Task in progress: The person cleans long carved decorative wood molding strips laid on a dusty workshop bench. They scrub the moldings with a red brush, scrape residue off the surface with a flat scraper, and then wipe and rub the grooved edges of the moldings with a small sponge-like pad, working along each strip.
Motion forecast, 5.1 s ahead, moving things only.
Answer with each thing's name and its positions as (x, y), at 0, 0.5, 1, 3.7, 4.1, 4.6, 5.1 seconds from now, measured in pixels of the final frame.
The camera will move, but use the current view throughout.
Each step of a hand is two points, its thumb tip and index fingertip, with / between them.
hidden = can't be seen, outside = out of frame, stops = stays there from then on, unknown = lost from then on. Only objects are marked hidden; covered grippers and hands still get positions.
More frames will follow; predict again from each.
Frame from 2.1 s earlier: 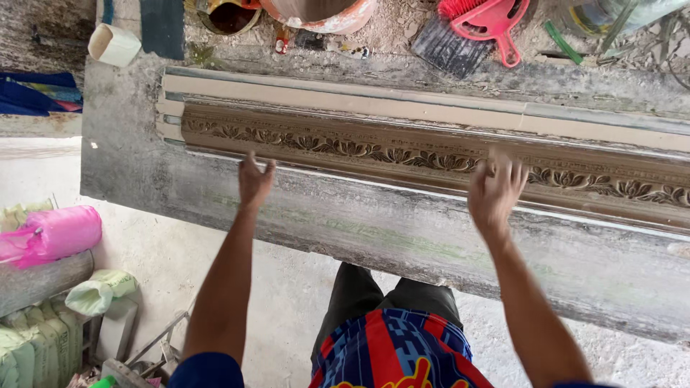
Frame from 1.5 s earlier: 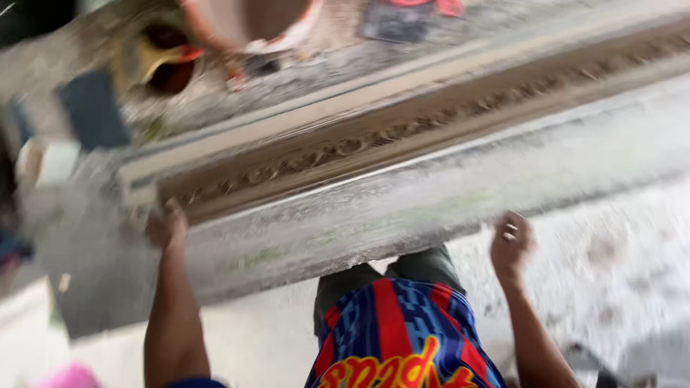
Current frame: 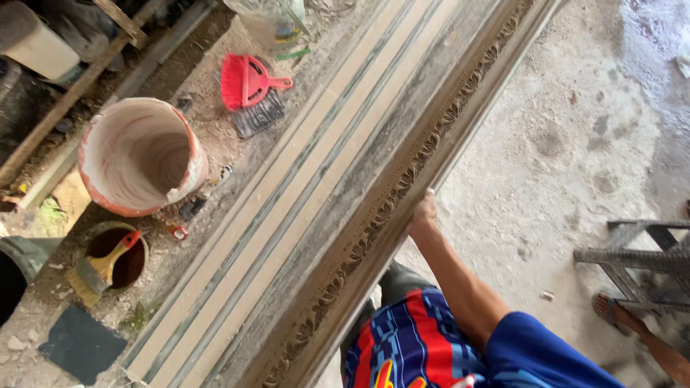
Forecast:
long carved brown molding: (404, 189) (390, 192) (387, 198) (386, 192) (387, 187) (389, 188) (367, 206)
right hand: (432, 186)/(414, 191) (420, 185)/(414, 196) (416, 197)/(413, 204) (402, 193)/(404, 218) (407, 189)/(410, 211) (406, 183)/(414, 192) (364, 202)/(371, 172)

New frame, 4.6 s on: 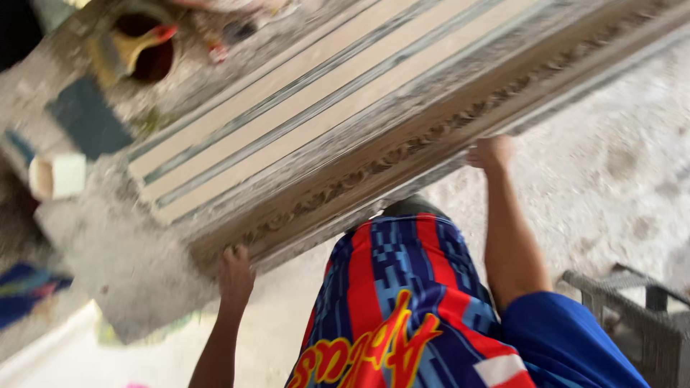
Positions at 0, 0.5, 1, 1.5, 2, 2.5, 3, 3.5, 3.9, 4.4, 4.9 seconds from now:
long carved brown molding: (453, 127) (418, 135) (434, 127) (483, 123) (487, 115) (462, 95) (466, 129) (471, 128) (472, 129) (484, 123) (457, 143)
left hand: (254, 269)/(239, 246) (264, 252)/(231, 216) (241, 218)/(216, 221) (190, 245)/(177, 278) unknown
right hand: (475, 131)/(476, 145) (421, 128)/(446, 100) (466, 104)/(500, 90) (497, 115)/(522, 138) (528, 111)/(522, 129) (507, 67)/(514, 73) (498, 112)/(522, 113) (476, 76)/(492, 54) (462, 91)/(487, 68) (514, 84)/(533, 92) (490, 29)/(485, 57)

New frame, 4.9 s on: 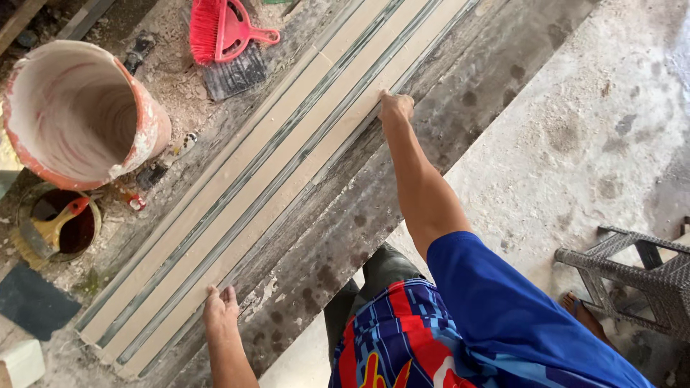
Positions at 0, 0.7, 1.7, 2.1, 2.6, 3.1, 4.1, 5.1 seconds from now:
red-handled flat scraper: (130, 197) (130, 197) (130, 197) (130, 197) (130, 197) (152, 241) (188, 313) (188, 329)
left hand: (204, 278)/(214, 275) (205, 274)/(219, 271) (215, 269)/(220, 271) (246, 327)/(256, 331) (237, 272)/(241, 275) (274, 299)/(278, 305) (146, 348)/(144, 345) (120, 337)/(111, 330)
right hand: (377, 84)/(384, 105) (374, 110)/(387, 97) (211, 128)/(212, 124) (189, 152)/(191, 153) (156, 185)/(157, 187) (112, 170)/(103, 158) (197, 318)/(185, 310) (200, 336)/(182, 324)

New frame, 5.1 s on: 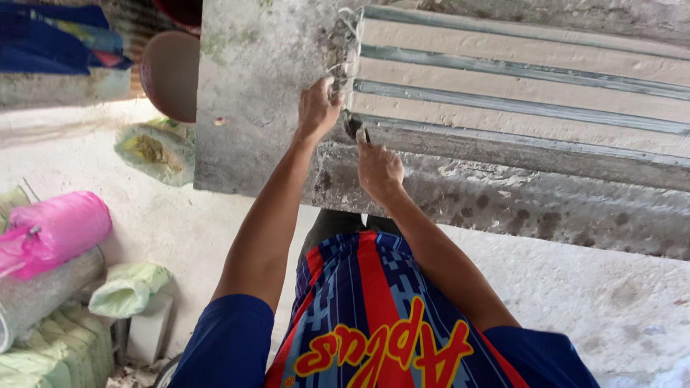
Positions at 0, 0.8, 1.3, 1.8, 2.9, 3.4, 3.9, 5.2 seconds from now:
red-handled flat scraper: (361, 136) (350, 141) (347, 140) (347, 143) (357, 154) (362, 132) (355, 129) (349, 118)
left hand: (346, 85)/(339, 69) (390, 114)/(368, 113) (384, 125)/(368, 122) (398, 121)/(369, 128) (349, 130)/(332, 134) (357, 140)/(344, 148) (342, 111)/(329, 106) (389, 95)/(377, 100)
right hand: (367, 153)/(362, 127) (340, 155)/(353, 138) (334, 156)/(350, 140) (338, 154)/(352, 139) (350, 158)/(356, 144) (359, 141)/(361, 126) (346, 139)/(356, 121) (338, 128)/(349, 111)

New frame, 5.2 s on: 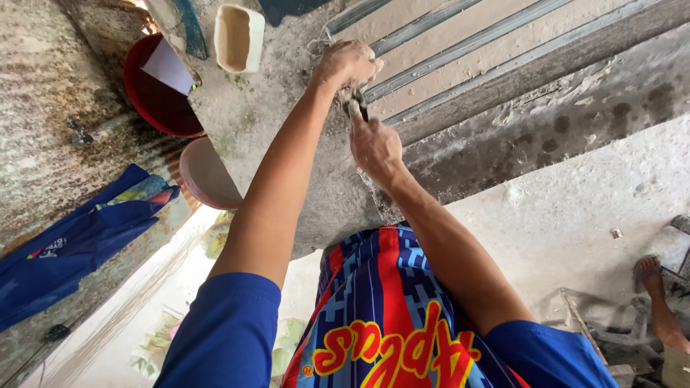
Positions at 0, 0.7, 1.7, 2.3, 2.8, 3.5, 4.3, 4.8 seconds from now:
red-handled flat scraper: (358, 111) (360, 111) (360, 116) (359, 94) (354, 79) (343, 88) (353, 106) (360, 76)
left hand: (382, 64)/(374, 76) (395, 64)/(379, 79) (400, 62)/(383, 76) (375, 15)/(361, 2) (329, 49)/(319, 59) (350, 31)/(339, 45) (350, 39)/(332, 44) (328, 53)/(329, 58)
right hand: (353, 127)/(354, 104) (354, 122)/(355, 98) (355, 122)/(349, 94) (353, 103)/(350, 74) (350, 92)/(351, 69) (338, 102)/(336, 78) (344, 107)/(343, 82) (353, 96)/(355, 74)

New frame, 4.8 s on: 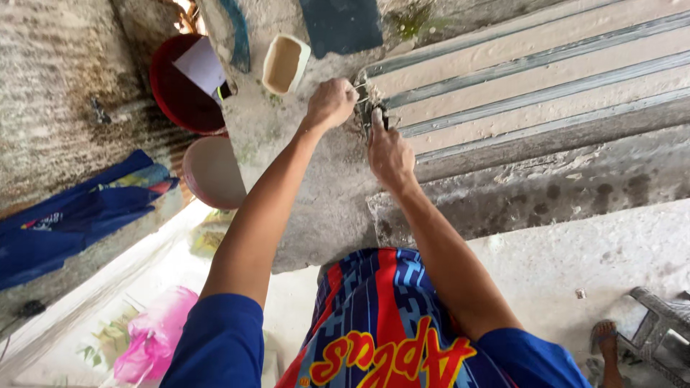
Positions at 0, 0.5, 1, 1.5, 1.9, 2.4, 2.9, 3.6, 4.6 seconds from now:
red-handled flat scraper: (381, 119) (369, 119) (369, 108) (374, 150) (394, 102) (390, 112) (387, 109) (390, 90) (389, 88)
left hand: (358, 94)/(357, 98) (382, 70)/(378, 77) (396, 72)/(380, 80) (361, 72)/(363, 82) (364, 88)/(367, 94) (370, 74)/(369, 80) (366, 70)/(367, 73) (388, 96)/(387, 98) (384, 97)/(383, 102)
right hand: (372, 134)/(376, 115) (358, 119)/(364, 100) (361, 121)/(367, 98) (369, 156)/(367, 139) (387, 110)/(389, 90) (381, 104)/(383, 82) (382, 106)/(383, 87) (379, 85)/(380, 70) (379, 71)/(376, 57)

